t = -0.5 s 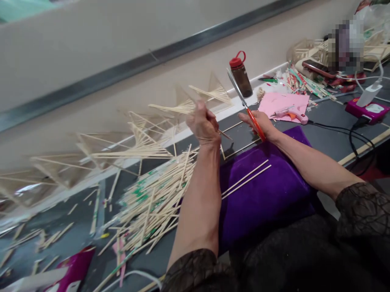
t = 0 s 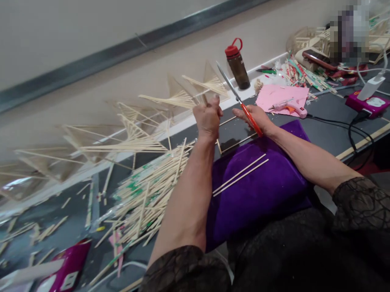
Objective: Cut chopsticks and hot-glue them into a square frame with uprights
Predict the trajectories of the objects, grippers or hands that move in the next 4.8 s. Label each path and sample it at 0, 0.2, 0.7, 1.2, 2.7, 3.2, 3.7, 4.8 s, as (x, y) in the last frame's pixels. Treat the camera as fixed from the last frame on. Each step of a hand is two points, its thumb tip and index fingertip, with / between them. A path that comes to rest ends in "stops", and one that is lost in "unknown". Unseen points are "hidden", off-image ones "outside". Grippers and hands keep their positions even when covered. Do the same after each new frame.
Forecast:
scissors with red and yellow handles: (240, 101) (241, 103) (239, 108) (241, 103) (249, 93) (248, 94) (229, 159) (247, 164)
bundle of wooden chopsticks: (204, 104) (232, 130) (241, 167) (237, 155) (220, 110) (219, 118) (144, 140) (204, 142)
pair of wooden chopsticks: (241, 175) (241, 175) (246, 163) (234, 161) hidden hidden hidden hidden
left hand: (214, 91)/(218, 114) (245, 139)/(237, 146) (246, 167)/(243, 166) (236, 159)/(236, 161) (219, 88)/(228, 106) (200, 80)/(213, 104) (129, 102)/(163, 136) (195, 115)/(213, 134)
right hand: (228, 108)/(243, 118) (229, 108)/(244, 118) (230, 115)/(244, 122) (229, 109)/(244, 118) (236, 98)/(250, 110) (237, 98)/(250, 111) (235, 164)/(237, 153) (244, 112)/(239, 113)

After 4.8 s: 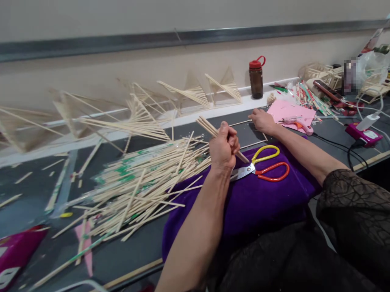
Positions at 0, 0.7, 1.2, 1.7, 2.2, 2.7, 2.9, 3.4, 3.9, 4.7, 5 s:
bundle of wooden chopsticks: (222, 140) (221, 138) (222, 138) (222, 139) (224, 141) (204, 138) (201, 136) (210, 135) (211, 137) (196, 138) (206, 139)
left hand: (221, 113)/(231, 134) (221, 112)/(231, 133) (223, 113)/(231, 133) (228, 112)/(234, 133) (229, 113)/(235, 134) (219, 113)/(218, 117) (222, 120)/(217, 129) (231, 129)/(226, 122) (230, 132)/(224, 131) (207, 114)/(208, 120) (222, 119)/(219, 121)
right hand: (255, 121)/(249, 120) (255, 122)/(251, 122) (256, 115)/(252, 116) (253, 122)/(253, 122) (259, 108)/(250, 92) (227, 137)/(206, 114) (227, 139)/(200, 128) (230, 137)/(207, 128) (229, 138)/(210, 131) (248, 90)/(216, 96) (237, 96)/(209, 103)

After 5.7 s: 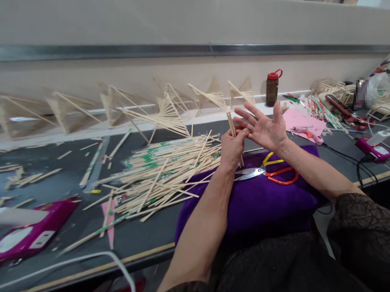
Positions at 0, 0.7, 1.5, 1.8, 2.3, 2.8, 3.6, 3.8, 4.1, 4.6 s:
bundle of wooden chopsticks: (238, 135) (249, 134) (230, 133) (228, 141) (236, 143) (240, 146) (242, 146) (241, 143) (249, 145) (258, 112)
right hand: (275, 99)/(243, 103) (260, 109)/(233, 111) (279, 96)/(268, 100) (293, 87)/(286, 101) (242, 128)/(244, 125) (270, 112)/(272, 119) (250, 138)/(246, 137) (256, 128)/(249, 122) (243, 138)/(237, 134) (252, 105)/(257, 112)

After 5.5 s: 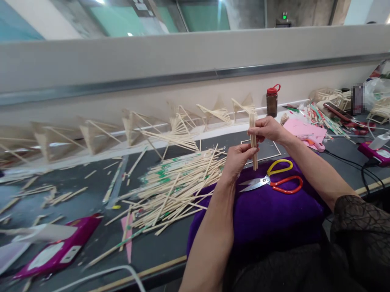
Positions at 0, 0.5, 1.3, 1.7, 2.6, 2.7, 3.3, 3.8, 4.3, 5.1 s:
scissors with red and yellow handles: (268, 179) (268, 179) (268, 179) (268, 179) (268, 179) (268, 179) (268, 179) (267, 180) (268, 184) (281, 157)
bundle of wooden chopsticks: (253, 141) (255, 145) (257, 133) (257, 134) (245, 154) (245, 154) (244, 163) (247, 163) (236, 159) (243, 159)
left hand: (259, 148)/(260, 149) (261, 152)/(261, 151) (252, 143)/(250, 141) (249, 142)/(248, 139) (244, 135)/(247, 136) (244, 135)/(247, 136) (241, 136)/(244, 139) (244, 137)/(248, 141) (240, 139)/(243, 141) (250, 151)/(254, 150)
right hand: (244, 132)/(253, 136) (244, 137)/(253, 140) (253, 131)/(257, 135) (253, 133)/(257, 137) (240, 153)/(246, 157) (240, 153)/(246, 158) (254, 145)/(257, 150) (277, 185)/(266, 174) (279, 188)/(260, 169) (282, 178)/(274, 149)

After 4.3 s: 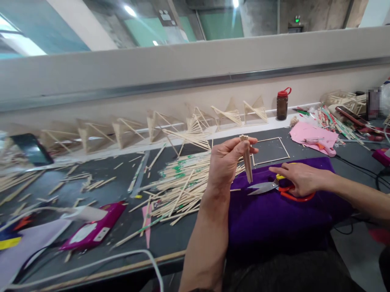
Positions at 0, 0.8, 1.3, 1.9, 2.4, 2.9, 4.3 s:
scissors with red and yellow handles: (276, 185) (291, 158) (293, 161) (293, 164) (293, 165) (293, 167) (331, 128)
bundle of wooden chopsticks: (247, 158) (254, 158) (264, 161) (266, 163) (269, 165) (269, 165) (265, 165)
left hand: (252, 139)/(254, 142) (261, 152)/(264, 151) (272, 161)/(271, 177) (273, 168)/(272, 179) (276, 171)/(279, 176) (277, 170)/(280, 176) (277, 154)/(280, 153)
right hand: (287, 190)/(268, 170) (291, 180)/(283, 151) (298, 175)/(285, 155) (298, 177)/(285, 158) (295, 187)/(281, 159) (296, 184)/(280, 162) (321, 145)/(312, 125)

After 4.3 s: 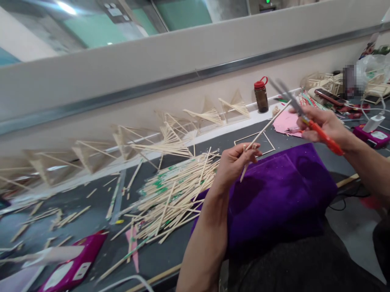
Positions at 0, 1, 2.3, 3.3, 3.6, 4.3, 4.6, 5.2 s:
scissors with red and yellow handles: (303, 116) (255, 148) (241, 151) (242, 152) (243, 152) (247, 150) (246, 146) (246, 150)
bundle of wooden chopsticks: (246, 165) (227, 155) (219, 164) (220, 165) (221, 166) (223, 159) (223, 157) (224, 162)
single wooden chopstick: (268, 125) (244, 179) stops
left hand: (256, 150)/(261, 149) (235, 147)/(231, 145) (227, 155)/(226, 157) (228, 156)/(227, 158) (229, 157)/(227, 158) (228, 153)/(228, 159) (221, 151)/(224, 154) (227, 155)/(229, 160)
right hand: (298, 134)/(287, 114) (258, 158)/(245, 144) (245, 174)/(231, 150) (246, 175)/(231, 153) (247, 174)/(233, 151) (250, 158)/(236, 148) (247, 166)/(236, 145) (248, 171)/(236, 150)

